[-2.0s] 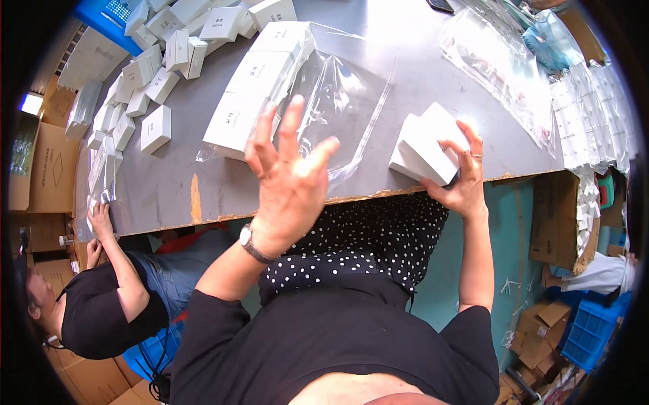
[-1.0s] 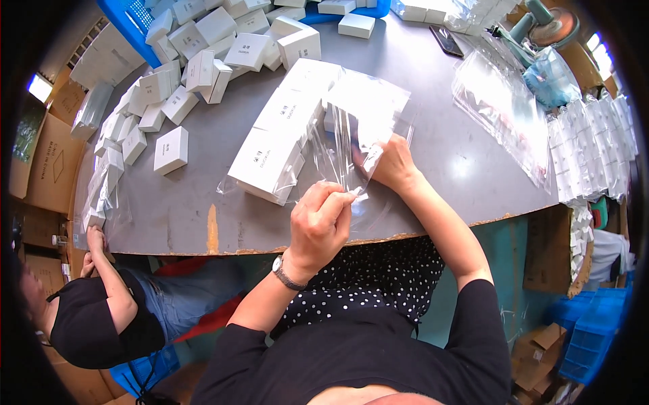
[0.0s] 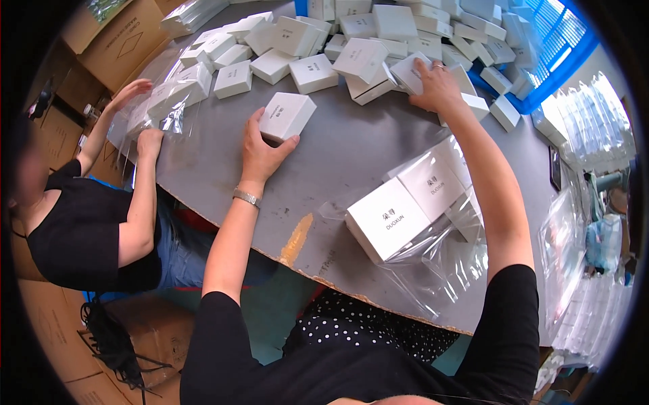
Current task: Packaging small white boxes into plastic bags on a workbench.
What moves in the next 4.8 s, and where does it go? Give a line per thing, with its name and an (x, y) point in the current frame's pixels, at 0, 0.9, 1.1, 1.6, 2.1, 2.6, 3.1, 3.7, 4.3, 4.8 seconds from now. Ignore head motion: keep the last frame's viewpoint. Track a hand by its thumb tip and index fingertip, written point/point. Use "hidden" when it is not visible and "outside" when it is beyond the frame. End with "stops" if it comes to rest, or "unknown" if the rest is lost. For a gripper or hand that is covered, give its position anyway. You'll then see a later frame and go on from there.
clear plastic bag of white boxes: (426, 218) (426, 218) (426, 218) (426, 218) (426, 218) (448, 208) (447, 204) (445, 207) (445, 206) (450, 176)
small white box: (287, 116) (402, 73) (496, 216) (492, 329) (511, 290) (513, 296) (514, 298) (514, 300) (531, 302) (468, 365)
small white box: (414, 73) (512, 278) (516, 302) (473, 344) (495, 297) (497, 301) (497, 302) (497, 303) (516, 304) hidden
left hand: (293, 136)/(263, 109) (389, 81)/(401, 79) (488, 207)/(497, 204) (483, 303)/(484, 314) (463, 311)/(489, 288) (437, 258)/(468, 255) (441, 239)/(473, 225) (423, 243)/(474, 231) (415, 254)/(463, 239) (414, 242)/(423, 220)
right hand: (413, 95)/(419, 58) (484, 281)/(508, 264) (491, 300)/(518, 289) (455, 335)/(505, 335) (481, 293)/(516, 285) (482, 293)/(517, 292) unknown

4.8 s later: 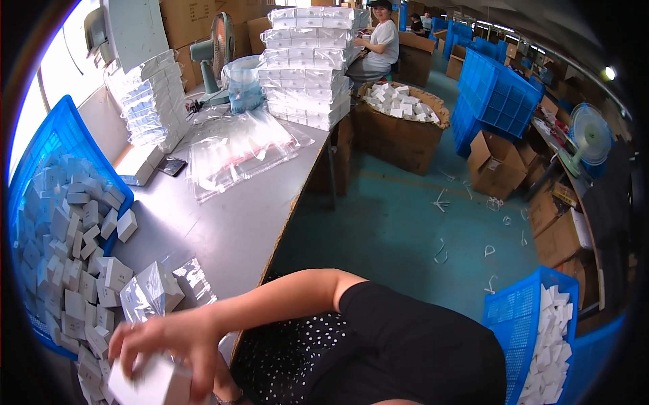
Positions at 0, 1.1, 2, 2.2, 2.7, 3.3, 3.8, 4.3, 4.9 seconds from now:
clear plastic bag of white boxes: (162, 299) (155, 341) (168, 323) (164, 339) (164, 330) stops
small white box: (147, 380) (202, 285) (183, 291) (177, 308) (164, 323) stops
small white box: hidden (212, 316) hidden hidden (172, 345) stops
small white box: hidden (100, 305) (100, 305) (100, 305) (100, 305) (105, 288) (101, 297) (159, 248) (205, 305)
small white box: (118, 273) (118, 273) (118, 273) (118, 273) (118, 273) (137, 250) (167, 241) (177, 271) (235, 318)
left hand: (198, 342)/(183, 333) (207, 373)/(181, 356) (215, 322)/(196, 314) (217, 347)/(187, 335) (187, 376)/(171, 362) (125, 297)/(102, 292) (96, 311)/(115, 295) (152, 267)/(180, 253) (206, 358)/(196, 353)
right hand: (208, 395)/(139, 374) (235, 295)/(199, 273) (207, 289)/(208, 285) (204, 319)/(207, 309) (213, 313)/(217, 308) (140, 249)/(132, 236) (183, 247)/(155, 234) (194, 264)/(163, 235) (251, 305)/(213, 298)

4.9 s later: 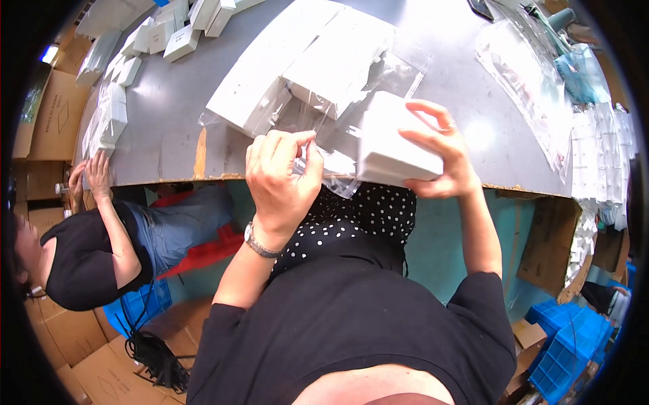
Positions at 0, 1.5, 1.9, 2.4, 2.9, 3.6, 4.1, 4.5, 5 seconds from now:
clear plastic bag of white boxes: (304, 71) (307, 83) (291, 79) (282, 81) (298, 71) (277, 67) (287, 71) (276, 61) (265, 60)
stacked pair of small white boxes: (360, 35) (360, 35) (360, 35) (360, 35) (357, 38) (327, 24) (338, 39) (315, 35) (303, 40)
small white box: (324, 76) (324, 76) (324, 76) (324, 76) (326, 65) (292, 60) hidden hidden hidden
small white box: (401, 134) (321, 145) (285, 144) (265, 146) (281, 116) (250, 103) (207, 103) (194, 104) (179, 83)
small white box: (390, 170) (314, 179) (283, 172) (293, 166) (303, 161) hidden hidden hidden hidden
left hand: (311, 149)/(310, 134) (333, 192)/(331, 195) (307, 187)/(309, 192) (281, 175)/(273, 184) (271, 175)/(270, 178) (279, 177)/(273, 184) (331, 83)/(302, 46) (307, 88)/(296, 44) (275, 92)/(278, 45)
right hand: (411, 182)/(401, 129) (365, 176)/(344, 137) (335, 170)/(315, 140) (321, 171)/(295, 143) (315, 175)/(308, 128) (286, 140)/(294, 134) (335, 151)/(329, 148) (326, 142)/(313, 138) (315, 116)/(303, 110)

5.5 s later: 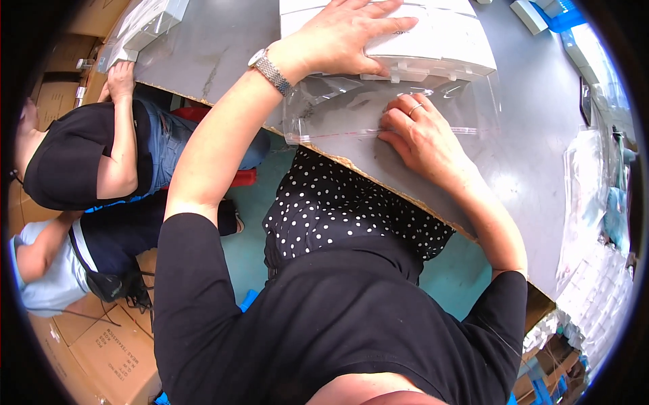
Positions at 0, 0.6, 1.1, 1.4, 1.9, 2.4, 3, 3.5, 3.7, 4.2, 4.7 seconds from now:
clear plastic bag of white boxes: (390, 46) (384, 47) (379, 40) (381, 38) (376, 42) (378, 38) (366, 26) (366, 33) (377, 29) (378, 33) (367, 25)
stacked pair of small white boxes: (461, 46) (451, 52) (451, 52) (451, 52) (451, 52) (451, 52) (451, 52) (451, 52) (451, 52) (459, 65) (488, 52)
small white box: (404, 43) (379, 40) (379, 40) (379, 40) (379, 40) (379, 40) (379, 40) (379, 40) (379, 40) (386, 45) (359, 17)
small white box: (396, 72) (396, 72) (396, 72) (396, 72) (396, 72) (396, 72) (396, 72) (396, 72) (390, 75) (375, 82) hidden
small white box: (309, 25) (304, 39) (304, 39) (304, 39) (304, 39) (304, 39) (304, 39) (304, 39) (304, 39) (305, 39) (241, 19)
thin adhesive backing strip: (370, 134) (370, 134) (396, 129) (394, 127) (440, 190) (452, 165) hidden hidden hidden hidden hidden
left hand: (377, 72)/(415, 22) (331, 79)/(301, 19) (287, 112)/(299, 114) (286, 107)/(299, 111) (261, 115)/(272, 116) (266, 110)/(285, 105) (259, 106)/(263, 101) (271, 110)/(269, 108) (261, 109)/(263, 104) (262, 101)/(262, 96) (173, 15)/(180, 11)
right hand: (386, 134)/(393, 126) (301, 139)/(301, 123) (297, 134)/(300, 125) (305, 128)/(301, 123) (416, 273)/(422, 267) (497, 148)/(476, 130) (462, 158)/(452, 146) (498, 263)/(490, 263) (480, 311)/(484, 309) (480, 116)/(473, 109) (542, 78)/(536, 76)

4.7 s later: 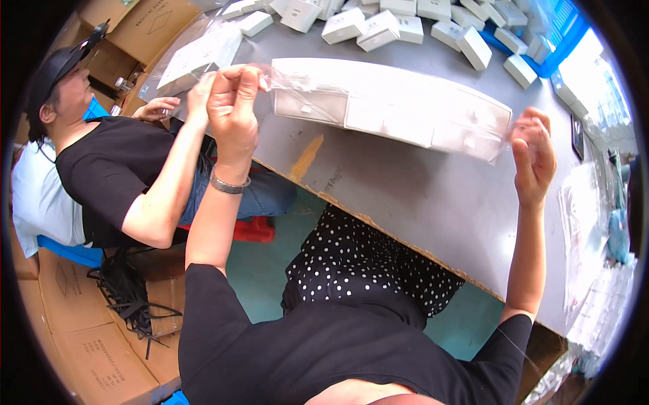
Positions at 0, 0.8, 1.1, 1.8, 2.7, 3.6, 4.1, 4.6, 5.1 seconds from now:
clear plastic bag of white boxes: (390, 106) (391, 109) (405, 140) (423, 164) (581, 136) (545, 160) (544, 157) (532, 142) (571, 174)
stacked pair of small white boxes: (469, 127) (473, 114) (479, 167) (486, 200) (584, 181) (576, 195) (574, 194) (563, 182) (585, 232)
small white box: (390, 109) (405, 106) (412, 141) (427, 193) (586, 131) (567, 161) (560, 159) (547, 149) (583, 177)
small white box: (309, 96) (323, 98) (329, 134) (356, 182) (585, 91) (546, 126) (537, 125) (520, 112) (571, 123)
left hand: (251, 75)/(256, 73) (285, 45)/(285, 57) (281, 91)/(281, 102) (321, 164)/(307, 140) (512, 138)/(508, 119) (503, 104)/(500, 104) (501, 96)/(494, 103) (490, 92)/(492, 101) (530, 97)/(532, 94)
right hand: (521, 134)/(517, 133) (505, 70)/(496, 69) (525, 126)/(509, 126) (470, 203)/(487, 176) (594, 192)/(587, 183) (576, 228)/(576, 228) (572, 218)/(568, 221) (566, 206)/(555, 207) (580, 250)/(574, 234)

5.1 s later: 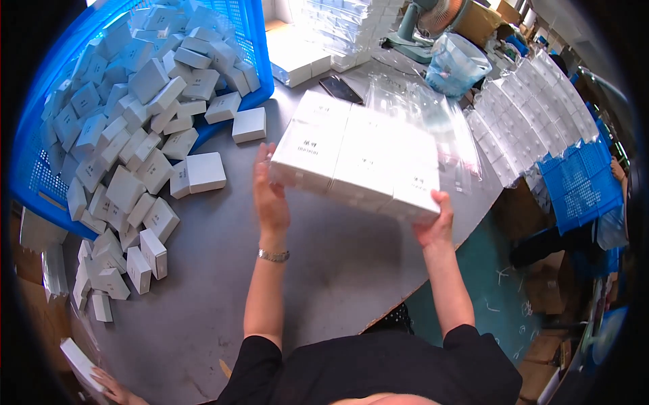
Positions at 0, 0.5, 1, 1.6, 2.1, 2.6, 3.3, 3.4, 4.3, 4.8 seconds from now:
clear plastic bag of white boxes: (357, 157) (319, 19) (292, 45) (292, 45) (292, 45) (292, 45) (292, 45) (292, 45) hidden hidden
empty clear plastic bag: hidden hidden (409, 126) (424, 134) (407, 122) (251, 284) (243, 302) stops
small white box: (206, 172) (206, 172) (206, 172) (206, 172) (206, 172) (206, 172) (244, 248) (247, 250) (281, 276) (263, 286)
small white box: (249, 125) (249, 125) (249, 125) (249, 125) (249, 125) (249, 125) (249, 125) (243, 128) (323, 224) (334, 220)
left hand: (263, 168)/(266, 152) (310, 188)/(305, 182) (305, 191)/(304, 186) (307, 184)/(309, 183) (290, 188)/(293, 186) (232, 331)/(204, 317) (226, 257)/(218, 243) (227, 256)/(222, 243) (258, 285)/(266, 268) (251, 300)/(249, 285)
right hand: (430, 186)/(413, 174) (321, 45)/(361, 38) (323, 80)/(322, 80) (411, 126)/(414, 121) (403, 104)/(401, 105) (236, 258)/(220, 239) (226, 171)/(218, 150) (240, 149)/(233, 121) (296, 291)/(273, 252) (336, 251)/(345, 203)

